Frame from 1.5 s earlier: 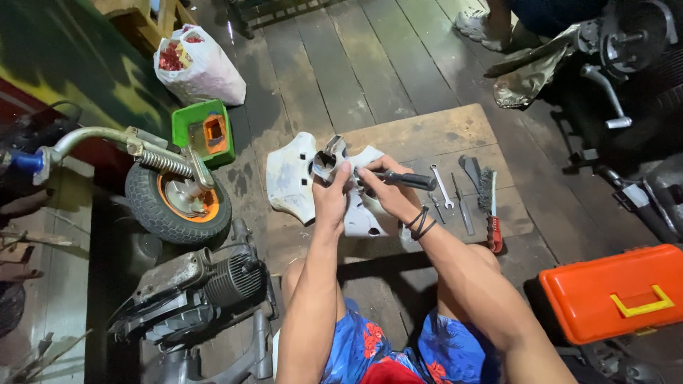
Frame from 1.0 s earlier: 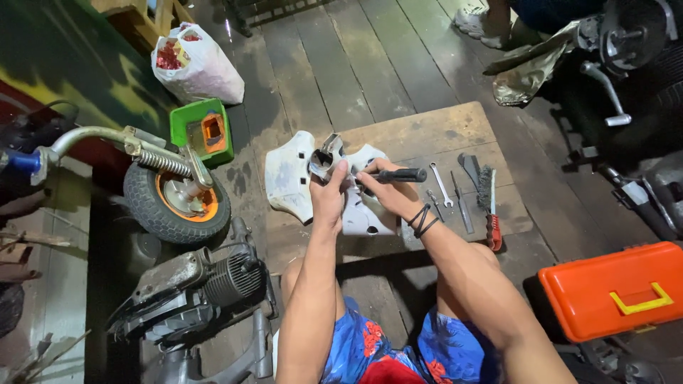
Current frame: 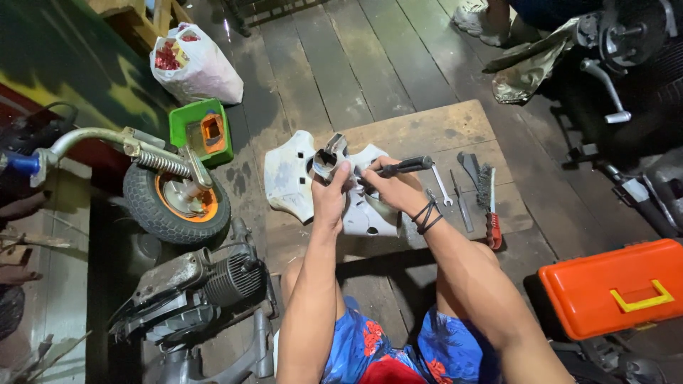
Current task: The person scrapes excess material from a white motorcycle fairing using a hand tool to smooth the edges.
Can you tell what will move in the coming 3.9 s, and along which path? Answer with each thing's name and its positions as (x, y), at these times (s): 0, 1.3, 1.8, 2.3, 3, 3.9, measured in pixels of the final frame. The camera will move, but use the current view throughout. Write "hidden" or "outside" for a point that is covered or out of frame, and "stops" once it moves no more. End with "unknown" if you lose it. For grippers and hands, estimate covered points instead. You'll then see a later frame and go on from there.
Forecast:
black-handled scraping tool: (395, 170) (387, 179) (386, 181) (384, 182) (390, 183) (386, 177)

